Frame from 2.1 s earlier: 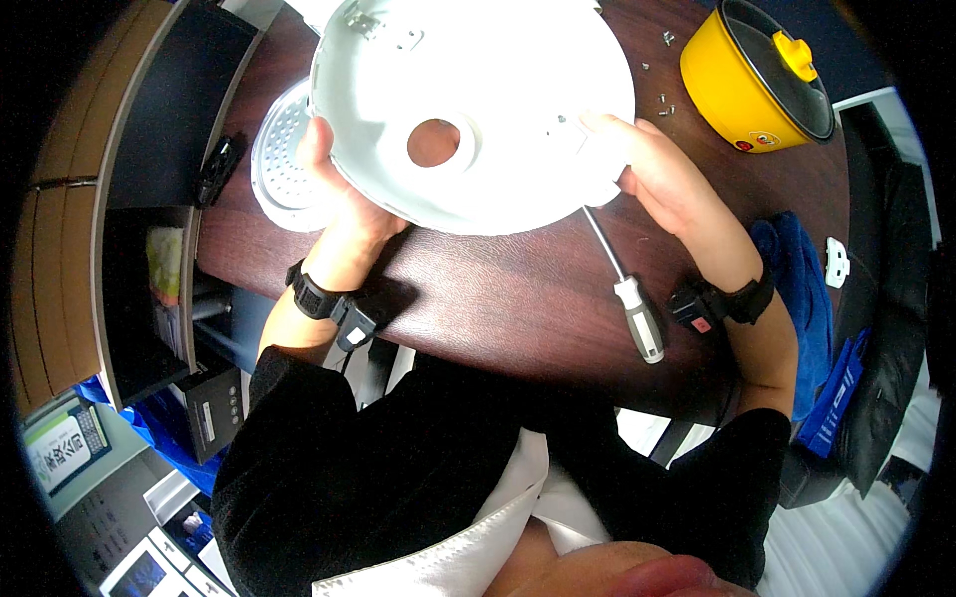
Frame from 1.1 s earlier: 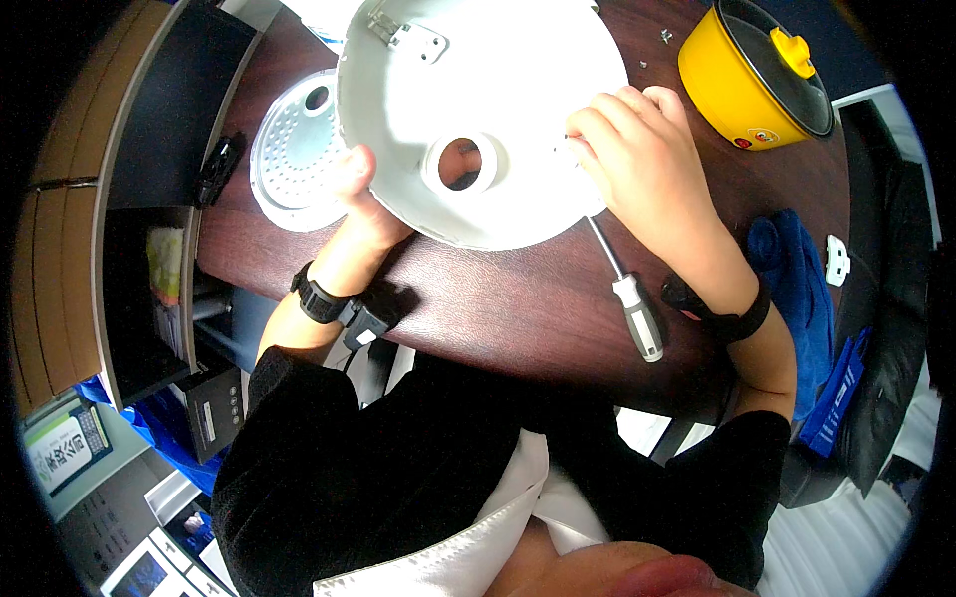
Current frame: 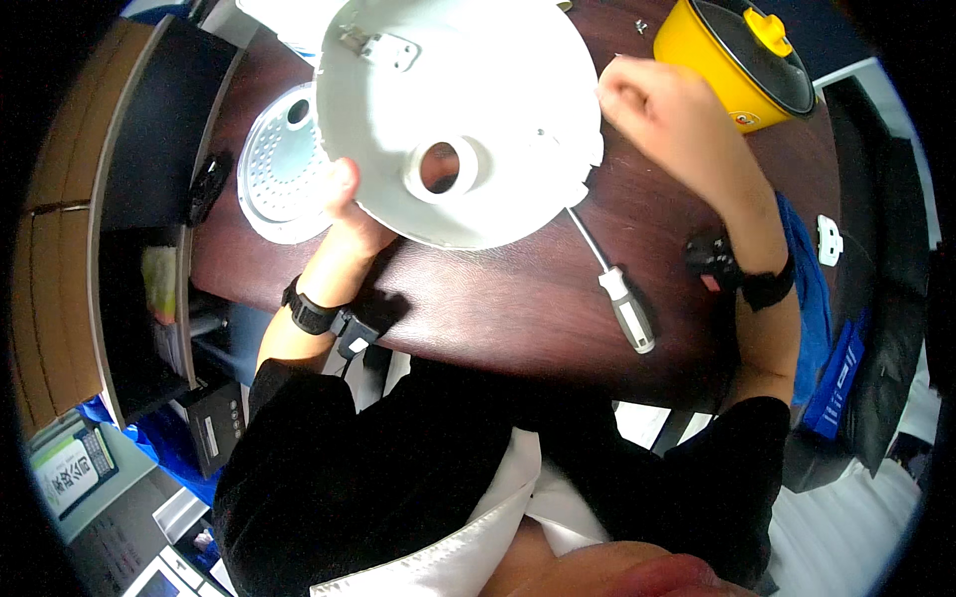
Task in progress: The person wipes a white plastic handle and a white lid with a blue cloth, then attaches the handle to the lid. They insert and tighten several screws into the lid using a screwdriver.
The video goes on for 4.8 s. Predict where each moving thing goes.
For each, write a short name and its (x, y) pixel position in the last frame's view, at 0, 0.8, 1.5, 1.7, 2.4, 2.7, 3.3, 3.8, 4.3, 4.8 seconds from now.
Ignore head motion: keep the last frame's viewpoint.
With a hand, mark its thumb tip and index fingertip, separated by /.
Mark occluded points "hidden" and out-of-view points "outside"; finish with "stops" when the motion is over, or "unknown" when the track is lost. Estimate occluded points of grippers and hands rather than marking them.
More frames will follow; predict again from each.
white round cooker lid: (459, 110) (461, 108) (465, 112) (472, 115) stops
small silver screw: hidden (639, 104) (547, 140) (539, 154) stops
left hand: (350, 155)/(401, 93) (344, 136)/(393, 85) (359, 148)/(414, 91) (371, 158)/(426, 96) (384, 169)/(431, 100) (385, 171)/(436, 100) (389, 173)/(437, 97) (383, 166)/(439, 100) stops
right hand: (605, 98)/(616, 97) (645, 100)/(649, 92) (570, 153)/(581, 152) (557, 166)/(564, 160) (549, 163)/(565, 158) (550, 161)/(560, 156) (552, 156)/(560, 147) (555, 163)/(562, 150) (551, 155)/(569, 151) (550, 154)/(572, 165)

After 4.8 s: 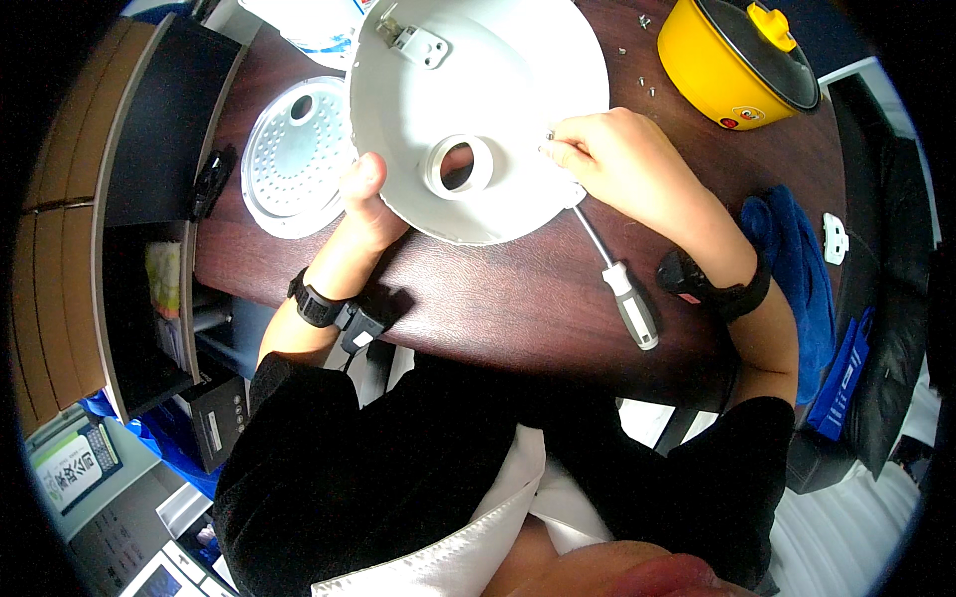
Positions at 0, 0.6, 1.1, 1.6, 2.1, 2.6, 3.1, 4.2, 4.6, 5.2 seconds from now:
left hand: (377, 156)/(439, 98) (371, 155)/(436, 95) (369, 153)/(429, 92) (367, 154)/(425, 92) (367, 151)/(423, 88) unknown
right hand: (552, 148)/(575, 160) (582, 158)/(583, 149) (584, 180)/(577, 174) (581, 176)/(575, 172) (585, 170)/(580, 169) (579, 173)/(563, 162) (585, 175)/(578, 172) (593, 184)/(582, 179) (569, 161)/(572, 159) (564, 126)/(561, 109)

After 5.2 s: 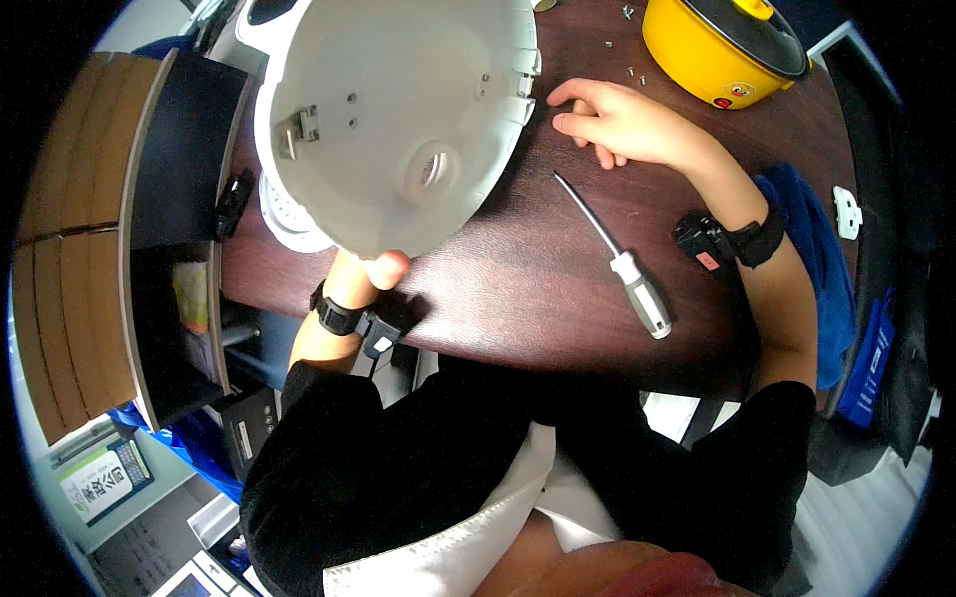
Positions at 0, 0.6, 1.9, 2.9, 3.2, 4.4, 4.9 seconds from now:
white round cooker lid: hidden hidden (406, 73) (405, 79) (411, 80) (429, 86) (430, 87)
right hand: (557, 124)/(554, 108) (573, 72)/(535, 48) (568, 53)/(565, 43) (563, 50)/(565, 41) (561, 51)/(565, 43) (523, 96)/(528, 92) (523, 95)/(533, 92)

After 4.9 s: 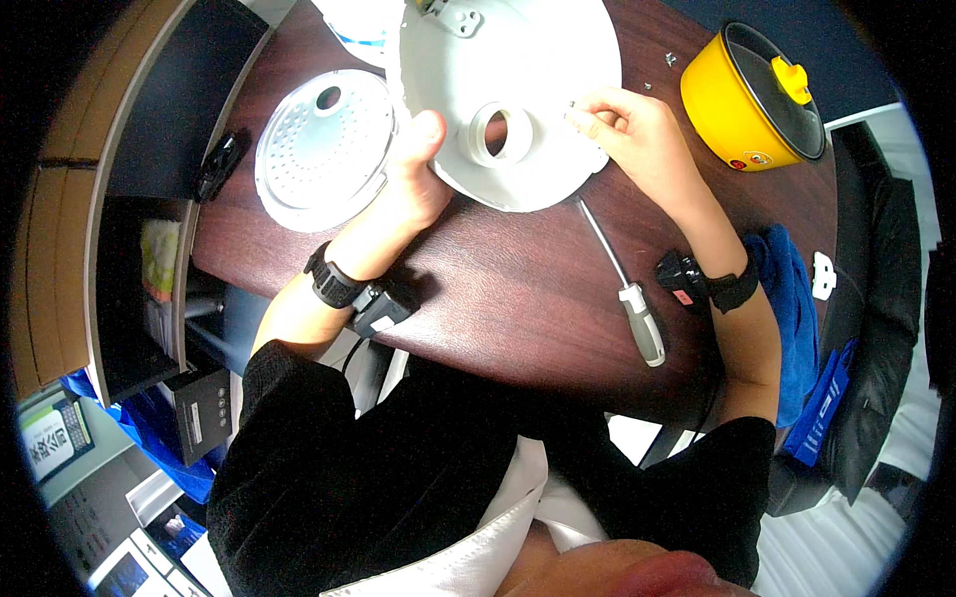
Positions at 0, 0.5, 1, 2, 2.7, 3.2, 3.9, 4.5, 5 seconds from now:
white round cooker lid: (505, 87) (502, 85) (507, 88) (520, 96) stops
left hand: (432, 113)/(489, 70) (415, 104)/(477, 62) (428, 110)/(490, 72) (461, 129)/(510, 90) (458, 129)/(509, 93) (452, 125)/(512, 88) stops
right hand: (574, 117)/(580, 116) (579, 118)/(581, 111) (580, 119)/(589, 121) (583, 132)/(591, 134) (580, 134)/(589, 143) (586, 128)/(600, 138) stops

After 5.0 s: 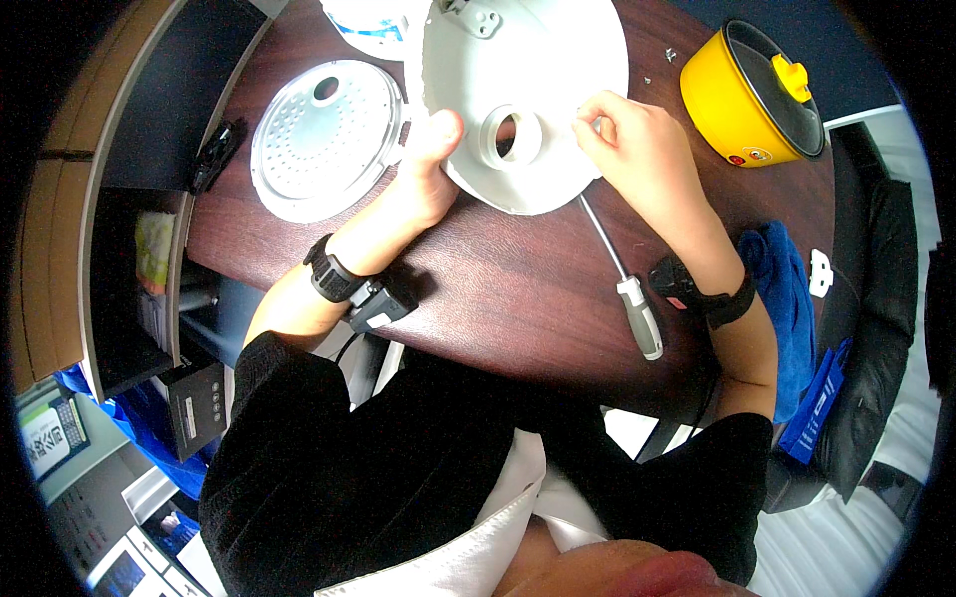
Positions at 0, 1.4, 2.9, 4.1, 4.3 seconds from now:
small silver screw: (574, 121) (572, 124) (569, 81) (570, 93) (572, 95)
left hand: (452, 115)/(508, 76) (448, 120)/(478, 62) unknown
right hand: (583, 124)/(594, 128) (578, 125)/(590, 122) (574, 78)/(565, 104) (571, 99)/(575, 125) (574, 98)/(581, 116)

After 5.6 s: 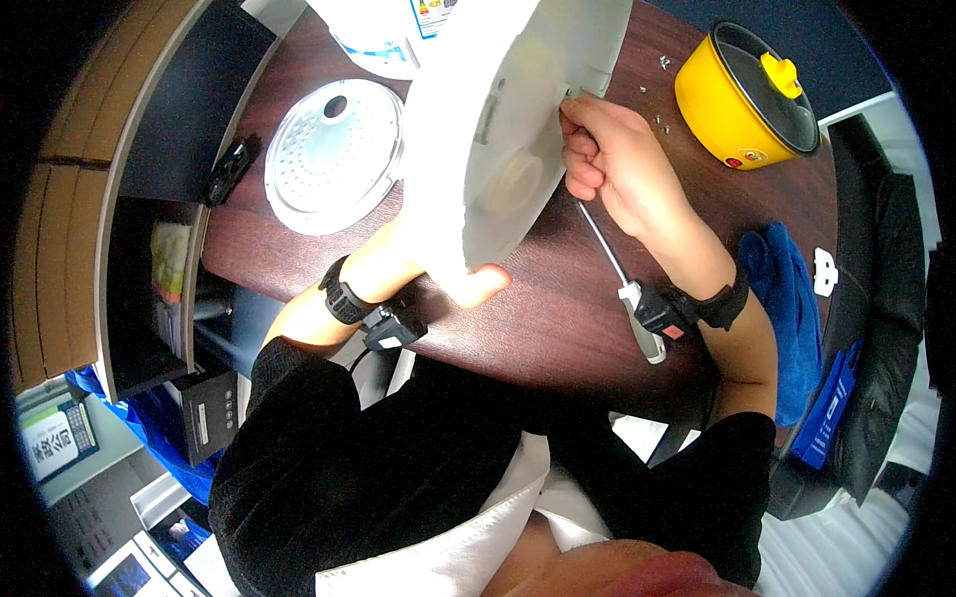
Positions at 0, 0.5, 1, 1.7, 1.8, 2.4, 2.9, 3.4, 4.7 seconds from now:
white round cooker lid: hidden hidden (476, 85) (475, 85) (476, 86) (505, 94) (548, 132) hidden (566, 148)
small silver screw: (563, 103) (559, 102) (555, 101) (554, 104) (554, 105) (575, 133) (599, 190) hidden (607, 198)
small silver screw: (666, 128) (666, 128) (666, 128) (666, 126) (665, 127) (657, 115) (623, 94) (606, 94) (608, 98)
right hand: (565, 103)/(567, 131) (651, 109)/(658, 129) (673, 123)/(682, 129) (673, 121)/(674, 117) (672, 123)/(673, 122) (651, 113)/(658, 124) (597, 92)/(583, 90) (586, 97)/(565, 89) (581, 104)/(590, 103)

